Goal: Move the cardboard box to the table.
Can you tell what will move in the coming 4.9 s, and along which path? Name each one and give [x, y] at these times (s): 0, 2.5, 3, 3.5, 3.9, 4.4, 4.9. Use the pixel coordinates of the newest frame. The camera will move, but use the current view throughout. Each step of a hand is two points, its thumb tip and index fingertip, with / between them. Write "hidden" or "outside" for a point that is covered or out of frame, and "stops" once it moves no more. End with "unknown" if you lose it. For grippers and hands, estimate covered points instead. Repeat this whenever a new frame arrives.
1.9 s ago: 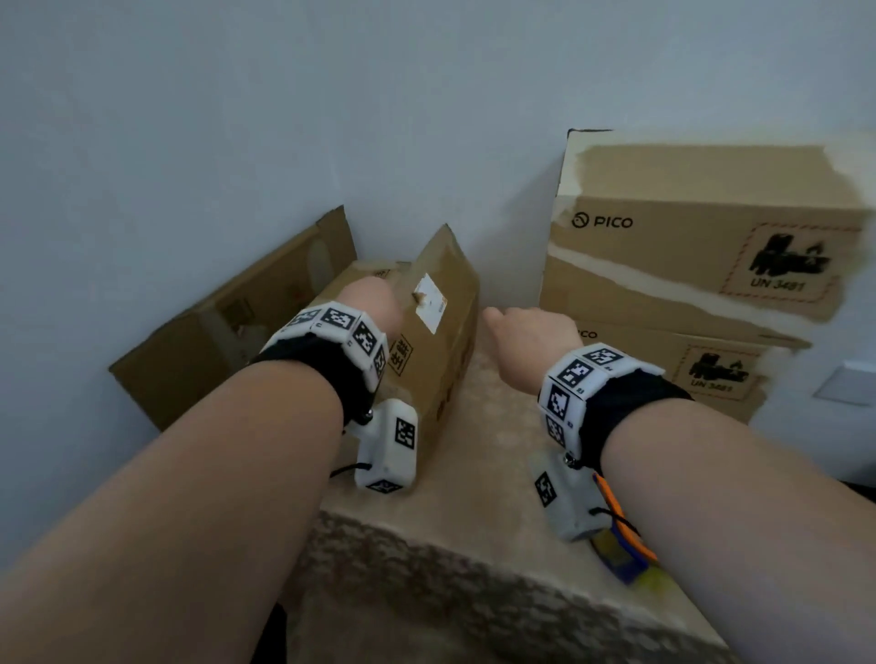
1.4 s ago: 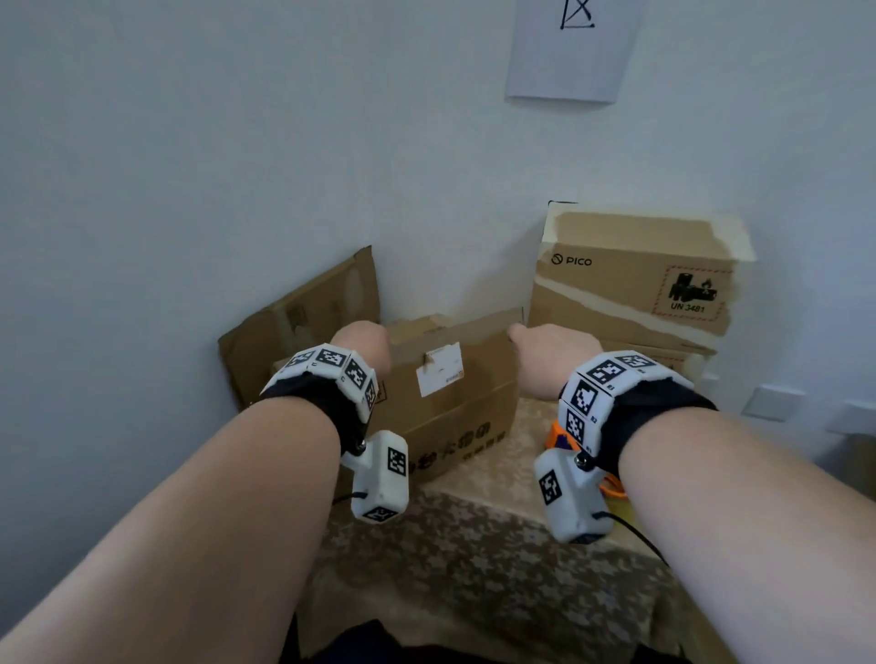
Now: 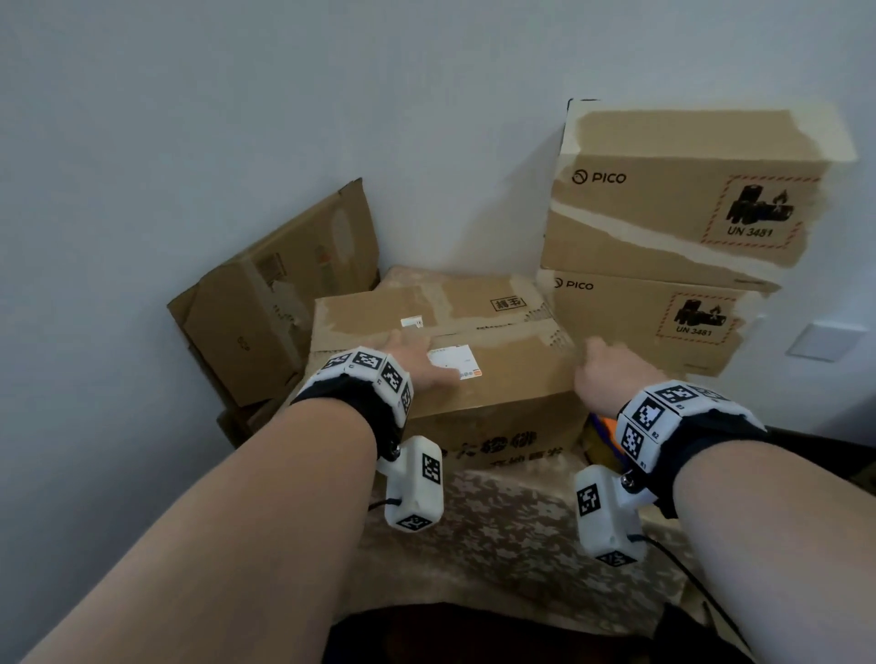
brown cardboard box with white label: [452, 359] [548, 413] [553, 411] [557, 401] [565, 404] [551, 396] [542, 391]
orange and blue tape dispenser: [602, 435] hidden [758, 339] [770, 315] [832, 312] [638, 306] [552, 327]
left hand: [456, 374]/[424, 346] [490, 448]/[439, 358] [488, 459]/[465, 361] [490, 442]/[464, 358] [502, 444]/[468, 374] [483, 457]/[488, 342] [483, 443]/[477, 344]

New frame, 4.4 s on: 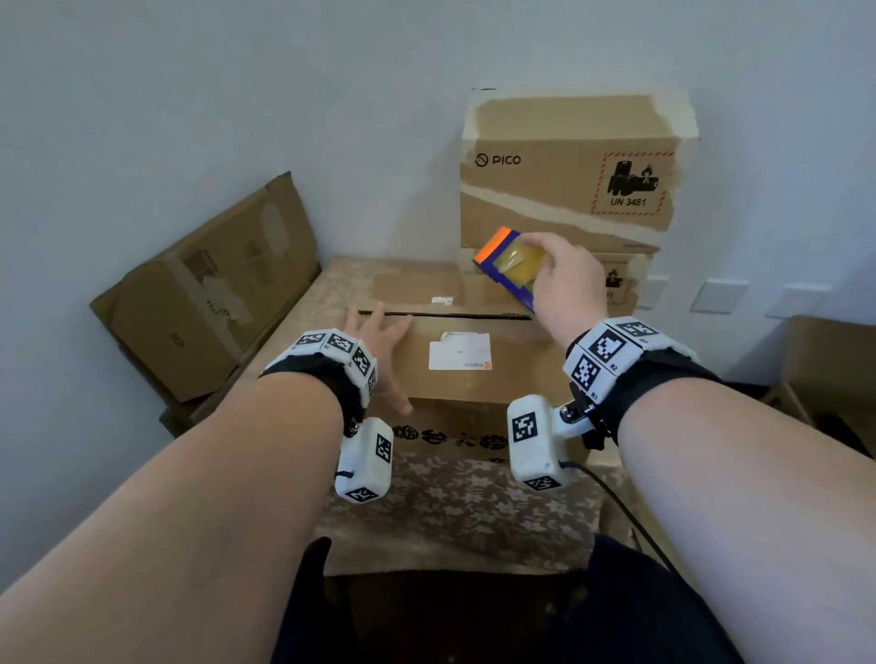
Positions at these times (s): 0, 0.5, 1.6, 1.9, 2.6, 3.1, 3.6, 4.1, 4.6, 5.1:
brown cardboard box with white label: [463, 356] [468, 363] [459, 372] [468, 376] stops
orange and blue tape dispenser: [515, 267] [459, 297] [421, 302] [428, 301] [429, 305] [431, 303] [430, 302] [440, 296] [445, 314] [459, 313]
left hand: [406, 415]/[408, 315] [406, 403]/[401, 319] [392, 398]/[391, 323] [386, 359]/[382, 332] [364, 283]/[372, 294] [373, 302]/[376, 300] [373, 302]/[373, 301] [314, 300]/[315, 300] [298, 325]/[296, 309] [303, 322]/[315, 310]
right hand: [557, 258]/[522, 235] [472, 259]/[484, 270] [421, 257]/[434, 282] [424, 259]/[436, 283] [430, 264]/[435, 288] [435, 264]/[439, 287] [433, 262]/[435, 287] [423, 251]/[447, 284] [420, 276]/[447, 287] [432, 273]/[458, 292]

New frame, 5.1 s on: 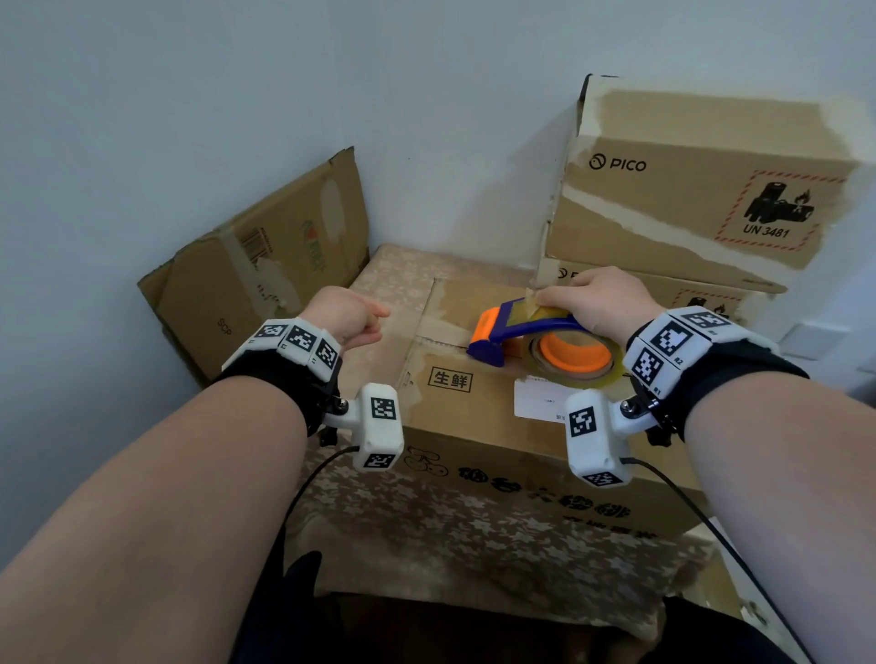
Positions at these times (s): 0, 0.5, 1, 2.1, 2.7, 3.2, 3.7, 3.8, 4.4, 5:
brown cardboard box with white label: [537, 401] [537, 401] [537, 401] [537, 401] [537, 401] [537, 401] [537, 401] [537, 401] [543, 393] [511, 375]
orange and blue tape dispenser: [550, 340] [537, 340] [586, 308] [586, 308] [586, 308] [586, 308] [586, 308] [586, 308] [536, 330] [523, 305]
left hand: [371, 327]/[387, 316] [383, 323]/[397, 339] [376, 313]/[399, 343] [363, 308]/[397, 328] [400, 313]/[424, 346] [402, 318]/[427, 340] [417, 374]/[406, 372] [420, 382]/[416, 341] [447, 428]/[440, 343] [489, 404]/[455, 319]
right hand: [536, 293]/[559, 317] [550, 304]/[548, 311] [455, 332]/[431, 315] [443, 344]/[431, 312] [442, 348]/[433, 312] [441, 349]/[431, 311] [444, 343]/[437, 323] [453, 336]/[450, 321] [529, 284]/[543, 282] [545, 273]/[550, 299]

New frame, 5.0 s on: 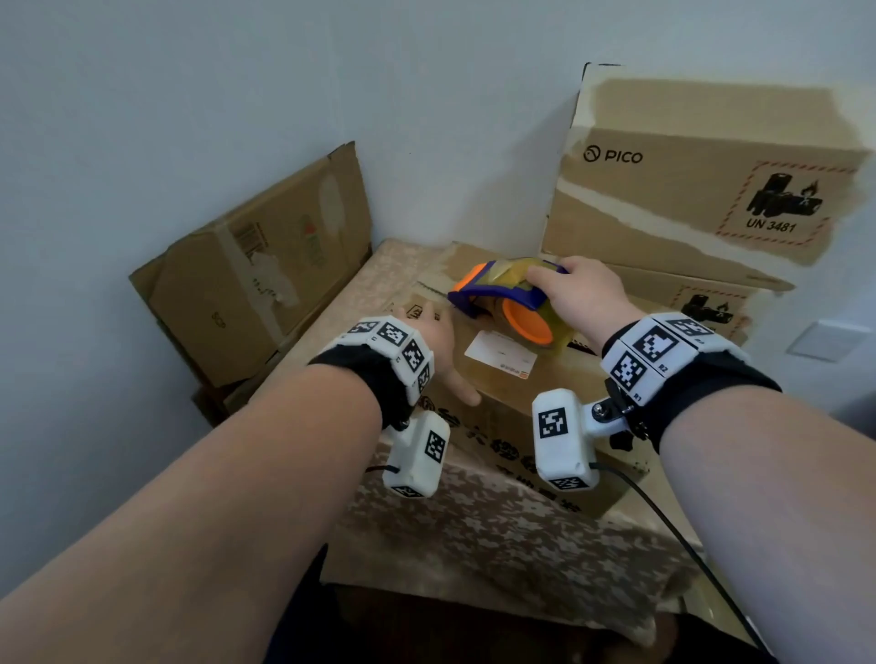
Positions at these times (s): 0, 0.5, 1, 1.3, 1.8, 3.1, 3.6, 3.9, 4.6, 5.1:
brown cardboard box with white label: [509, 372] [509, 371] [518, 374] [520, 371] [532, 379] [451, 317] [450, 317] [453, 317] [466, 314] [462, 306]
orange and blue tape dispenser: [512, 301] [525, 305] [619, 333] [641, 342] [644, 344] [520, 314] [535, 313] [555, 319] [608, 382] [597, 386]
left hand: [474, 401]/[445, 315] [478, 404]/[438, 301] [472, 404]/[436, 298] [475, 409]/[443, 297] [547, 441]/[511, 330] [512, 389]/[423, 312] [495, 396]/[435, 310] [491, 394]/[432, 311] [494, 394]/[435, 303] [530, 388]/[519, 308]
right hand: [532, 268]/[537, 295] [534, 267]/[547, 302] [638, 293]/[664, 324] [653, 304]/[695, 334] [655, 304]/[687, 334] [515, 268]/[530, 301] [540, 281]/[535, 306] [556, 295]/[556, 314] [606, 357]/[607, 378] [597, 373]/[595, 392]

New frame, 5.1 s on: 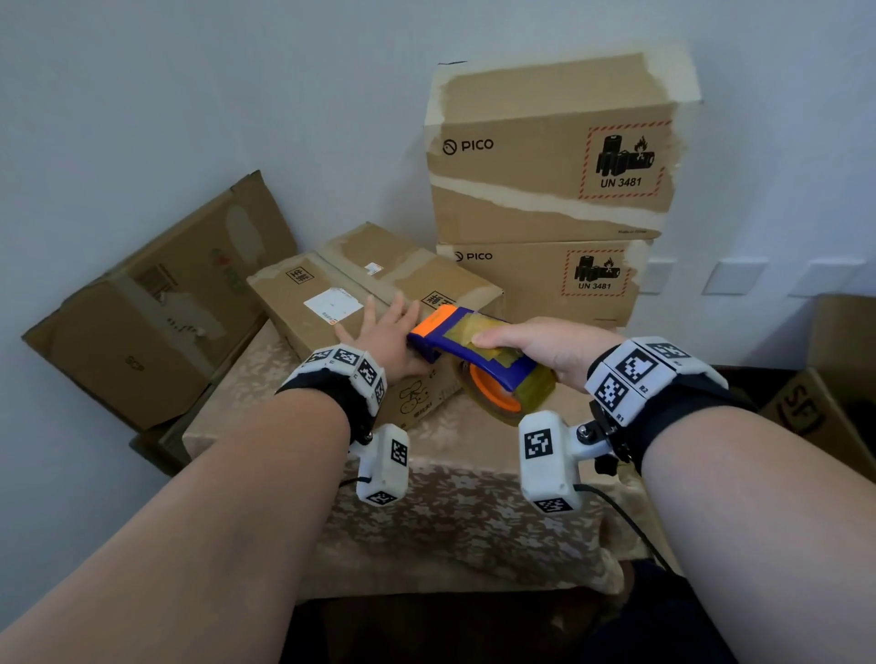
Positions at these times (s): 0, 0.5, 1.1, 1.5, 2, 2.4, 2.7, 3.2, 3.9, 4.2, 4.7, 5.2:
orange and blue tape dispenser: [482, 356] [507, 372] [536, 395] [548, 407] [522, 403] [505, 387] [498, 381] [489, 360] [516, 378] [547, 365] [544, 376] [503, 357]
left hand: [434, 371]/[416, 299] [440, 363]/[438, 307] [438, 362]/[437, 310] [436, 364]/[436, 308] [408, 386]/[432, 311] [432, 341]/[427, 322] [439, 336]/[431, 313] [432, 337]/[425, 319] [440, 332]/[429, 308] [449, 332]/[426, 303] [447, 368]/[425, 298] [452, 360]/[427, 302]
right hand: [469, 344]/[479, 362] [474, 358]/[483, 377] [511, 379]/[508, 392] [525, 385]/[524, 400] [489, 370]/[509, 403] [471, 350]/[492, 379] [472, 333]/[489, 363] [481, 321]/[492, 349] [509, 337]/[519, 345] [561, 358]/[558, 362] [528, 392]/[530, 369] [506, 347]/[526, 363]

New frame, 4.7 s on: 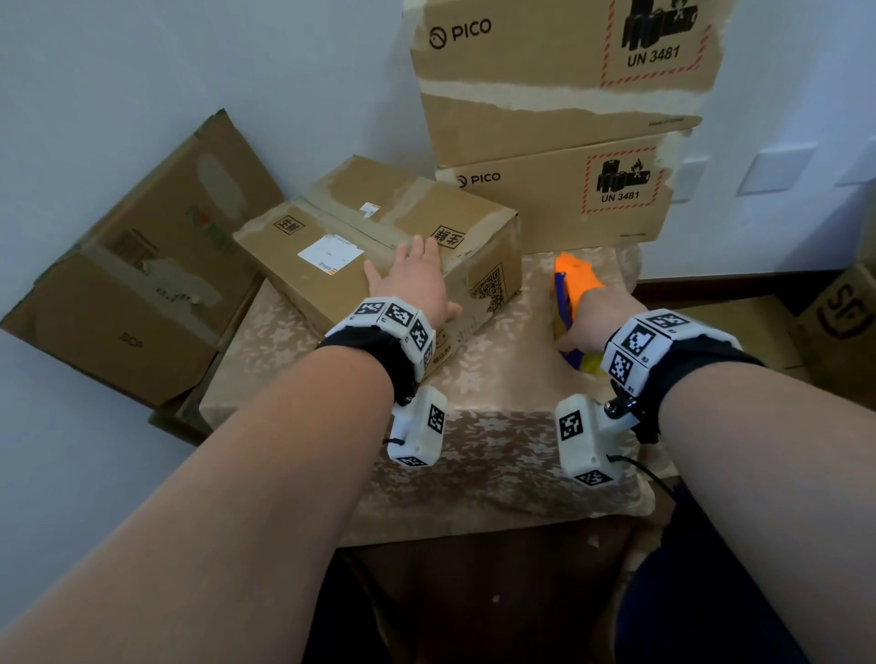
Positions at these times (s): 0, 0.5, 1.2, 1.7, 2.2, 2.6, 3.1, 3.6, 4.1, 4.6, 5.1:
brown cardboard box with white label: [378, 249] [375, 247] [395, 275] [393, 284] [401, 302] [400, 310] [398, 302] stops
orange and blue tape dispenser: [575, 304] [538, 285] stops
left hand: [462, 307]/[429, 232] [467, 299]/[432, 237] [376, 298]/[382, 302] [278, 294]/[269, 287] [287, 339]/[270, 328] [294, 387]/[239, 310] [285, 400]/[240, 314] [283, 404]/[240, 314] [330, 299]/[275, 270] [349, 297]/[290, 280] [353, 298]/[305, 284]
right hand: [553, 324]/[554, 299] [527, 276]/[549, 292] [450, 278]/[484, 248] [476, 290]/[501, 233] [490, 276]/[511, 233] [433, 282]/[487, 243] [358, 305]/[409, 264] [332, 311]/[365, 277] [436, 276]/[476, 237] [446, 274]/[482, 237] [446, 279]/[477, 241]

